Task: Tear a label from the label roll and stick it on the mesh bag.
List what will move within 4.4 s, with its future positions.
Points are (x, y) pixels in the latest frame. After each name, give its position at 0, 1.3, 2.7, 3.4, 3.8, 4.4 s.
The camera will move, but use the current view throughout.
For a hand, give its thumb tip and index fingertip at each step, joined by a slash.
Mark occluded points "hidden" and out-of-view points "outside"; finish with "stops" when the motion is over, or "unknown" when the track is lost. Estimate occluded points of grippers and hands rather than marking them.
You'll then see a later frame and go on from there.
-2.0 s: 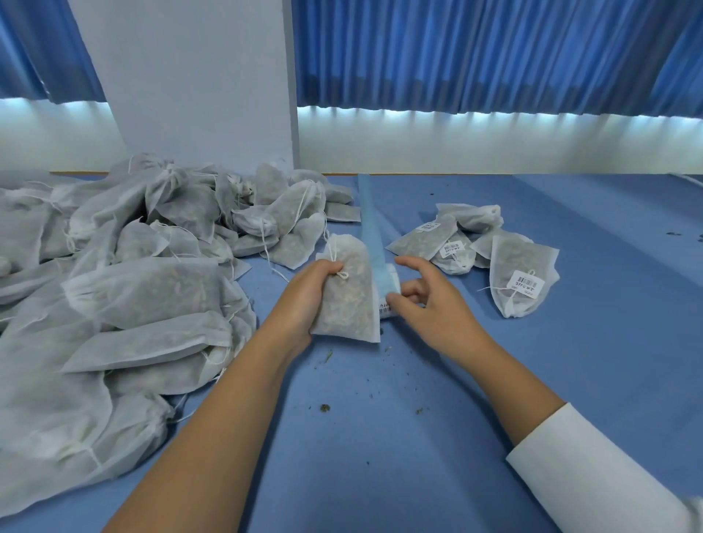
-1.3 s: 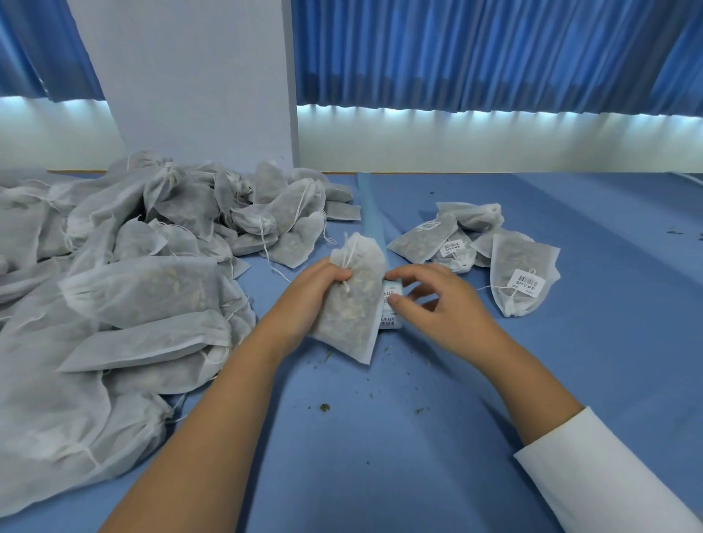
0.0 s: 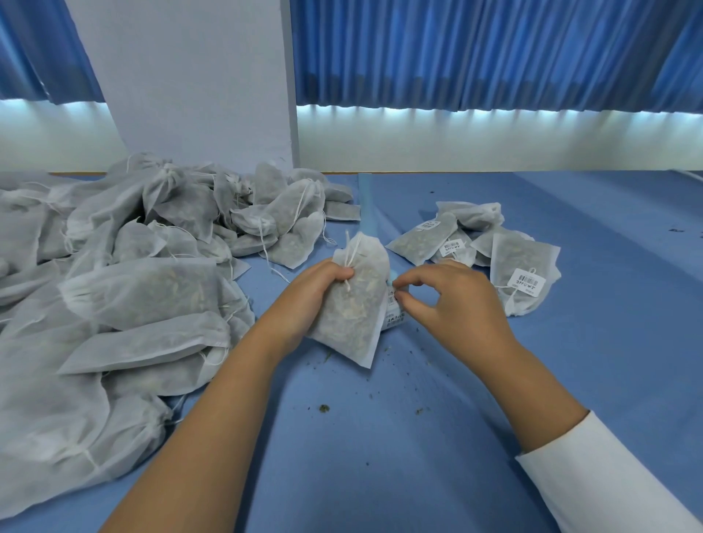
small white mesh bag: (354, 300) (355, 295) (378, 289) (380, 284) (387, 285) (388, 286)
white barcode label: (394, 292) (412, 254) (394, 259) (395, 275) stops
left hand: (349, 269)/(360, 278) (355, 271)/(366, 280) (397, 297)/(380, 264) (401, 291)/(381, 264) (383, 265)/(386, 265) (373, 258)/(380, 271)
right hand: (398, 291)/(393, 283) (418, 261)/(415, 232) (402, 266)/(414, 226) (390, 278)/(408, 234) (397, 267)/(419, 241) (403, 263)/(395, 264)

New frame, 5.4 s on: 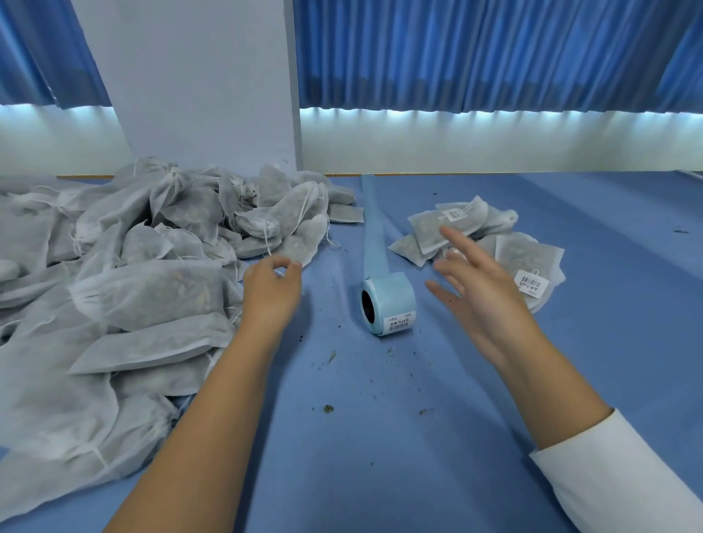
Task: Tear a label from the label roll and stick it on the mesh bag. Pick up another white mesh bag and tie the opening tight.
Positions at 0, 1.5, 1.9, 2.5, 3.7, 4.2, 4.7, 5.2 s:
small white mesh bag: (259, 223) (300, 307) (360, 318) (352, 316) (365, 341) (361, 332) (366, 333) (369, 338)
left hand: (293, 258)/(296, 257) (390, 292)/(419, 304) (378, 280)/(393, 267) (379, 277)/(393, 294) (396, 292)/(407, 315) (377, 265)/(385, 291) (392, 271)/(385, 285) (399, 281)/(388, 296)
right hand: (434, 262)/(436, 224) (390, 309)/(374, 294) (402, 268)/(382, 287) (420, 250)/(404, 220) (395, 276)/(394, 262) (390, 285)/(402, 273) (397, 279)/(411, 274) (393, 290)/(385, 269)

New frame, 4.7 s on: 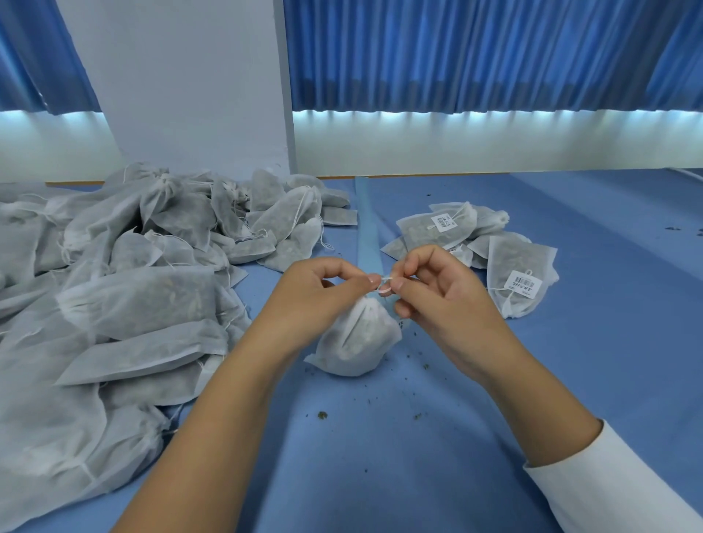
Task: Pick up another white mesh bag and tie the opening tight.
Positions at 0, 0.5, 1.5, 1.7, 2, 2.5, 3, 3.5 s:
small white mesh bag: (357, 339) (360, 343) (363, 346) (364, 344) (363, 338) (383, 345) (384, 346) (384, 359)
left hand: (383, 274)/(377, 289) (390, 284)/(380, 300) (381, 284)/(377, 305) (375, 281)/(374, 301) (370, 269)/(376, 292) (396, 291)/(398, 288) (387, 284)/(394, 292) (391, 274)/(394, 283)
right hand: (389, 283)/(403, 277) (386, 294)/(377, 273) (379, 298)/(379, 281) (381, 291)/(377, 279) (387, 282)/(382, 275) (389, 276)/(387, 269) (393, 273)/(391, 264) (410, 257)/(407, 253)

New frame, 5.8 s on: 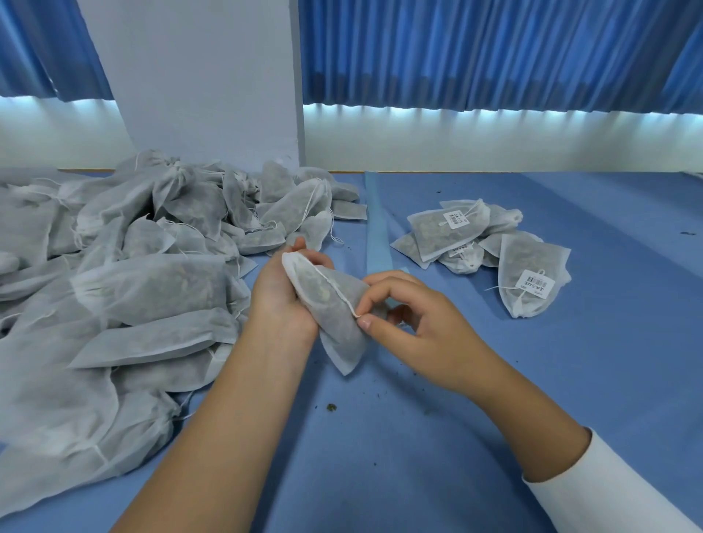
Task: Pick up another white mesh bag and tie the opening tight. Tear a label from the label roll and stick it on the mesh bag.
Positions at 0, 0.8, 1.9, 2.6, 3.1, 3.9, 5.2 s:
small white mesh bag: (331, 310) (377, 271) (328, 263) (362, 286) (363, 286) (360, 284) (359, 261)
light blue label roll: (398, 318) (398, 318) (391, 304) (395, 313) stops
white barcode label: hidden hidden (395, 302) (396, 301) (396, 303) (394, 307) (425, 248)
left hand: (299, 247)/(301, 246) (364, 233)/(357, 276) (302, 228)/(319, 232) (357, 248)/(385, 261) (353, 247)/(387, 260) (352, 247)/(374, 259) (346, 226)/(355, 254)
right hand: (357, 321)/(355, 316) (413, 266)/(410, 261) (402, 302)/(415, 289) (398, 303)/(387, 275) (400, 306)/(398, 286) (404, 295)/(400, 289) (434, 259)/(450, 216)

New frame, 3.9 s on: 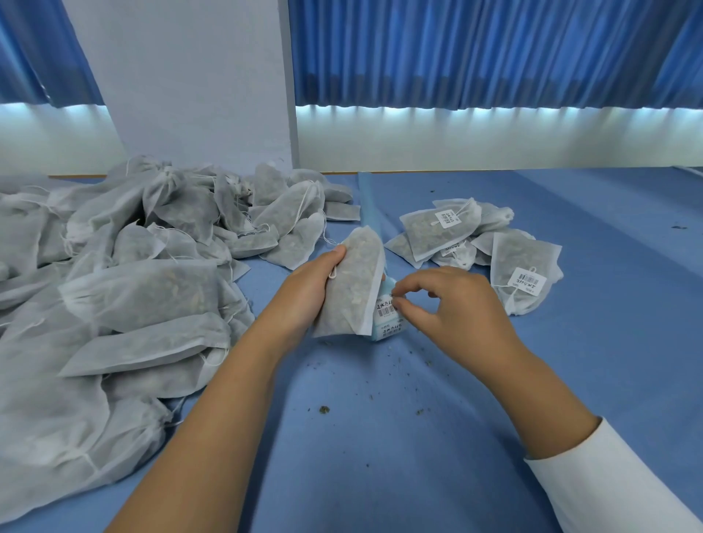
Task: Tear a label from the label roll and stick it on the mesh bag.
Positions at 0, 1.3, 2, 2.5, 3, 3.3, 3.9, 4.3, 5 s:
small white mesh bag: (351, 286) (349, 262) (393, 302) (386, 280) (389, 282) (392, 280) (391, 284) (399, 284) (384, 236)
white barcode label: (386, 308) (415, 248) (419, 226) (403, 251) (392, 267) (397, 267) (396, 274) (398, 269) (381, 219)
left hand: (342, 249)/(365, 260) (336, 228)/(346, 256) (411, 281)/(403, 282) (400, 286)/(393, 268) (409, 289)/(398, 267) (411, 280)/(402, 267) (381, 256)/(385, 289) (383, 254)/(401, 265) (311, 239)/(338, 257)
right hand: (395, 296)/(391, 290) (424, 259)/(439, 216) (423, 249)/(436, 201) (417, 254)/(436, 205) (409, 270)/(438, 198) (411, 269)/(436, 203) (402, 271)/(435, 215) (409, 257)/(406, 256) (421, 264)/(428, 256)

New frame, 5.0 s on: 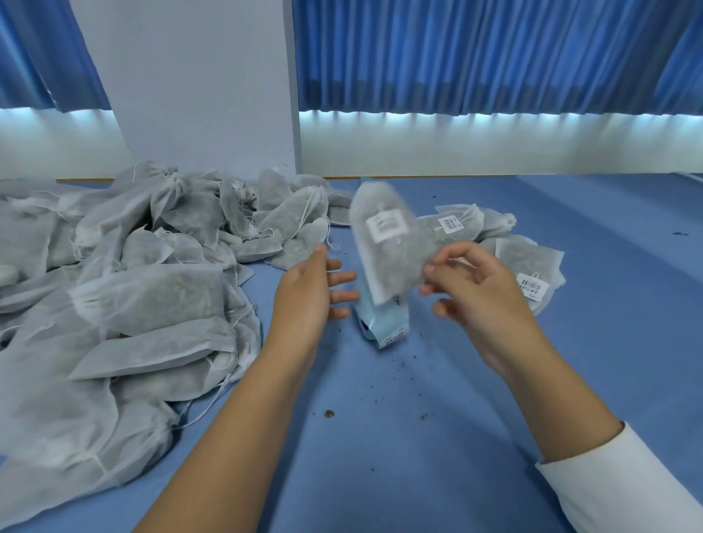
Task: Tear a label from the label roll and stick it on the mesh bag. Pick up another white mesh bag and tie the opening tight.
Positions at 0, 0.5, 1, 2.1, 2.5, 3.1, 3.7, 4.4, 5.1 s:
small white mesh bag: (390, 242) (462, 256) stops
small white mesh bag: hidden hidden hidden hidden (251, 244) (340, 300) (343, 319) (364, 344) (341, 364)
white barcode label: (387, 225) (463, 254) (463, 254) (463, 254) (463, 254) (463, 254) (463, 254) (463, 254) hidden
left hand: (317, 244)/(343, 262) (284, 283)/(275, 276) (257, 313)/(250, 299) (262, 286)/(260, 255) (268, 284)/(258, 264) (307, 269)/(329, 253) (403, 302)/(383, 295) (373, 255)/(387, 248) (376, 273)/(385, 298)
right hand: (425, 269)/(432, 262) (422, 270)/(416, 245) (408, 286)/(396, 266) (403, 290)/(392, 272) (396, 295)/(386, 271) (393, 287)/(389, 251) (378, 310)/(369, 292) (383, 298)/(375, 297) (413, 274)/(422, 262)

